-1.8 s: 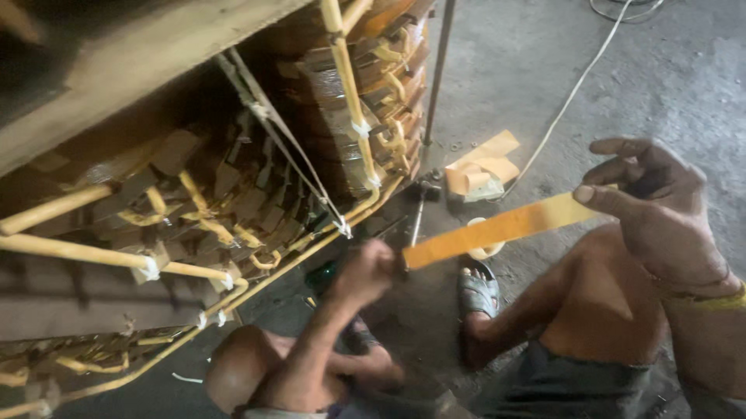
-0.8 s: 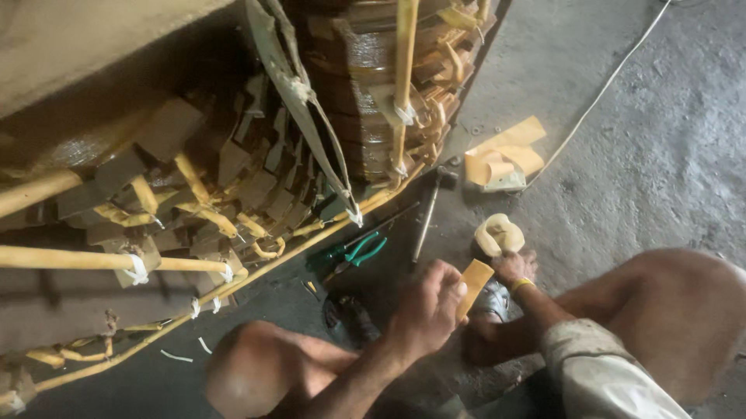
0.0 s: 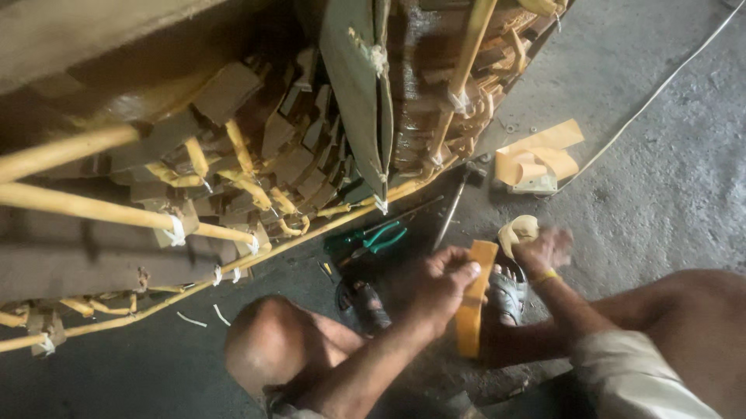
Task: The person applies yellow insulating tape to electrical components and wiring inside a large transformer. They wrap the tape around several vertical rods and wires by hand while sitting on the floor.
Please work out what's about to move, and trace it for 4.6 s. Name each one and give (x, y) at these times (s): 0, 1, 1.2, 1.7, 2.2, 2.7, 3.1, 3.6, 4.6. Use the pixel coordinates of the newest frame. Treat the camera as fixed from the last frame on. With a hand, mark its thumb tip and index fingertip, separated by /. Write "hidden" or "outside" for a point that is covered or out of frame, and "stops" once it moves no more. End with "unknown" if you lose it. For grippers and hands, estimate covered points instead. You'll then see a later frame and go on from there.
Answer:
yellow insulating tape strip: (472, 298) (484, 300) (502, 292) (514, 235) (511, 195) (503, 169) (503, 169) (500, 173) (480, 159)
left hand: (476, 266)/(477, 263) (465, 258)/(474, 240) (470, 235)/(483, 221) (494, 189)/(500, 161) (484, 158)/(487, 144) (484, 139)/(474, 125) (464, 176)/(457, 142) (496, 138)/(497, 132) (462, 125)/(467, 119)
right hand: (510, 241)/(537, 224) (504, 264)/(512, 248) (499, 238)/(482, 225) (528, 177)/(536, 138) (494, 131)/(487, 110) (488, 129)/(486, 109) (484, 115)/(502, 122) (482, 116)/(480, 106) (490, 126)/(471, 122)

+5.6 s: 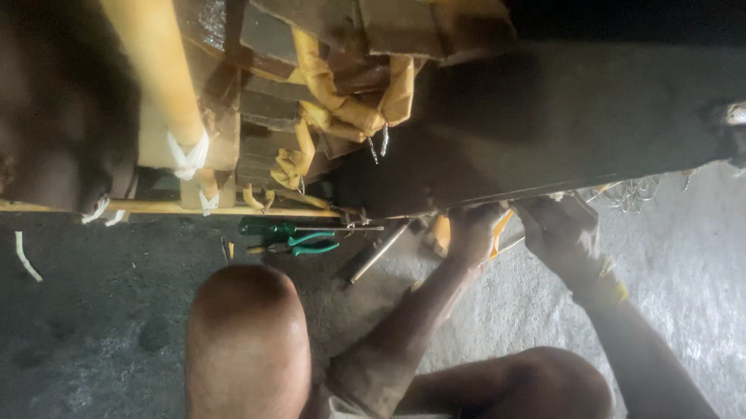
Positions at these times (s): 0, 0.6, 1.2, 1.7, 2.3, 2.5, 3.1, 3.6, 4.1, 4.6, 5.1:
yellow insulating tape strip: (499, 230) (498, 254) (521, 230) (569, 216) (497, 224) (501, 227) (509, 212) (514, 205) (516, 232) (535, 269) (576, 262)
left hand: (507, 204)/(501, 197) (508, 215)/(509, 206) (510, 206)/(507, 198) (513, 204)/(512, 199) (509, 211)/(510, 199) (511, 213)/(511, 199) (499, 226)/(502, 217) (513, 211)/(515, 223) (517, 212)/(521, 225) (520, 215)/(515, 232) (516, 225)/(514, 214)
right hand: (519, 198)/(514, 190) (521, 218)/(520, 200) (545, 212)/(541, 193) (519, 258)/(532, 260) (504, 246)/(504, 236) (527, 269)/(519, 246) (532, 241)/(532, 234) (524, 213)/(512, 202) (548, 215)/(545, 202) (531, 251)/(511, 242) (573, 221)/(558, 239)

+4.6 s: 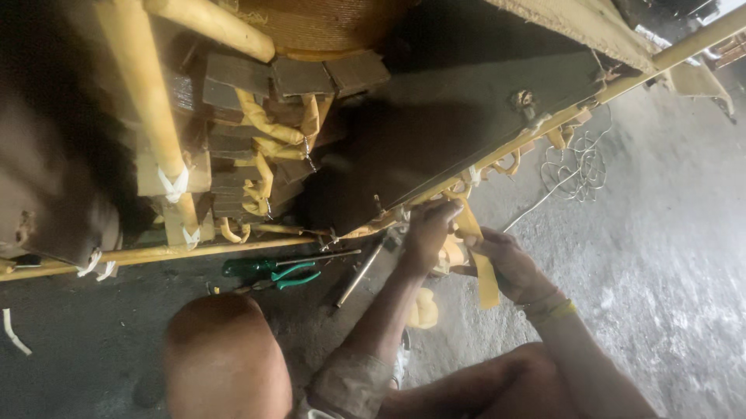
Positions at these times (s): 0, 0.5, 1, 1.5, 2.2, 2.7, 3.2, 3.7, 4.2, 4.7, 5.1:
yellow insulating tape strip: (478, 250) (505, 238) (504, 231) (480, 240) (457, 207) (452, 213) (450, 213) (448, 212) (452, 211) (456, 210) (466, 213)
left hand: (457, 207)/(456, 222) (455, 216)/(453, 207) (468, 207)/(463, 202) (463, 217)/(455, 200) (451, 216)/(447, 203) (458, 217)/(455, 205) (453, 224)/(455, 203) (459, 217)/(457, 211) (445, 219)/(453, 214) (448, 233)/(452, 231) (466, 225)/(461, 222)
right hand: (471, 235)/(457, 231) (495, 204)/(488, 221) (468, 225)/(479, 205) (468, 255)/(461, 237) (462, 248)/(463, 234) (468, 252)/(478, 244) (454, 244)/(453, 227) (478, 227)/(482, 207) (467, 220)/(461, 199) (482, 217)/(480, 209) (485, 216)/(484, 202)

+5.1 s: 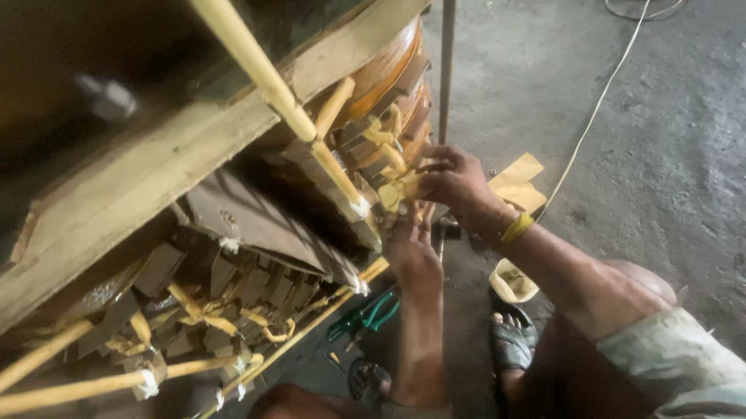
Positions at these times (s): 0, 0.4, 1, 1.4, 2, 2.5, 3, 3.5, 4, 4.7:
yellow insulating tape strip: (403, 189) (416, 182) (427, 175) (444, 155) (432, 151) (418, 159) (384, 201) (389, 204) (390, 197) (393, 194)
left hand: (402, 207)/(408, 198) (401, 198)/(394, 194) (401, 194)/(396, 192) (405, 194)/(388, 192) (393, 202)/(393, 197) (393, 208)/(394, 206) (413, 196)/(404, 192) (404, 197)/(389, 196) (406, 204)/(406, 197) (409, 213)/(396, 192)
right hand: (422, 177)/(423, 156) (452, 188)/(433, 157) (446, 187)/(456, 208) (426, 173)/(423, 175) (405, 173)/(416, 190) (388, 189)/(391, 196) (390, 261)/(382, 244) (432, 228)/(433, 215) (440, 229)/(445, 218) (440, 230)/(435, 214)

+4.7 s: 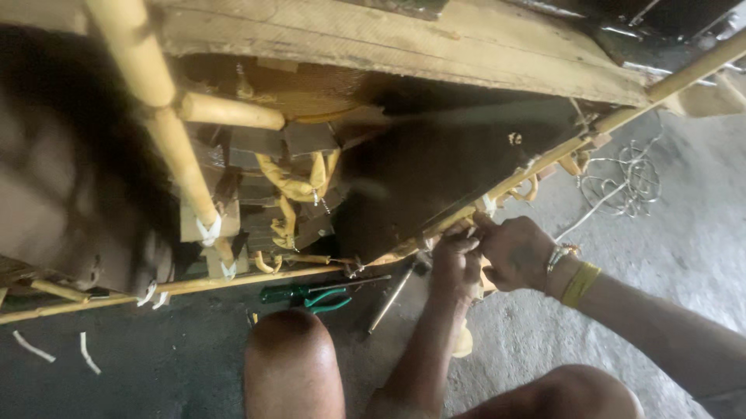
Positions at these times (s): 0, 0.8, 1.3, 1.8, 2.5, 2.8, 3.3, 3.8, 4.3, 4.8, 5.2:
yellow insulating tape strip: (470, 219) (479, 219) (485, 219) (492, 232) (499, 223) (488, 227) (482, 222) (476, 216) (471, 216) hidden hidden
left hand: (475, 241)/(473, 219) (479, 238)/(477, 223) (481, 233)/(489, 239) (485, 234)/(470, 236) (493, 211)/(481, 202) (479, 222)/(479, 215) (490, 240)/(477, 220) (484, 225)/(479, 215) (483, 228)/(473, 220) (470, 226)/(474, 216) (462, 227)/(450, 217)
right hand: (493, 268)/(494, 254) (486, 255)/(481, 245) (489, 231)/(487, 220) (491, 221)/(481, 221) (501, 227)/(499, 231) (498, 224)/(496, 219) (492, 220)/(487, 215) (497, 271)/(481, 244) (502, 264)/(491, 244) (480, 256)/(481, 241) (471, 255)/(470, 241)

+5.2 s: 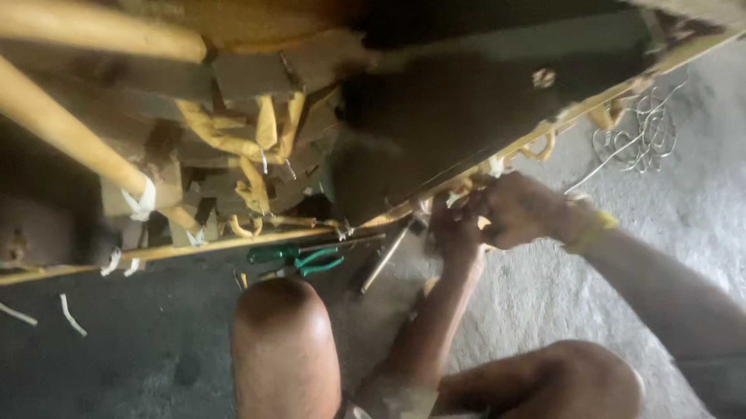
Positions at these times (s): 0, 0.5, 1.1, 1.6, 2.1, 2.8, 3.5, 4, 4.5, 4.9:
left hand: (476, 197)/(464, 185) (493, 197)/(476, 180) (476, 198)/(473, 197) (484, 196)/(484, 194) (481, 200)/(479, 189) (467, 188)/(463, 187) (471, 190)/(476, 192) (469, 187)/(472, 197) (473, 184)/(484, 186) (470, 189)/(468, 191)
right hand: (485, 230)/(485, 214) (502, 228)/(479, 219) (468, 280)/(478, 268) (439, 314)/(444, 316) (465, 275)/(496, 259) (525, 233)/(528, 205) (499, 228)/(494, 191) (498, 234)/(479, 198) (522, 209)/(520, 187) (503, 200)/(491, 188)

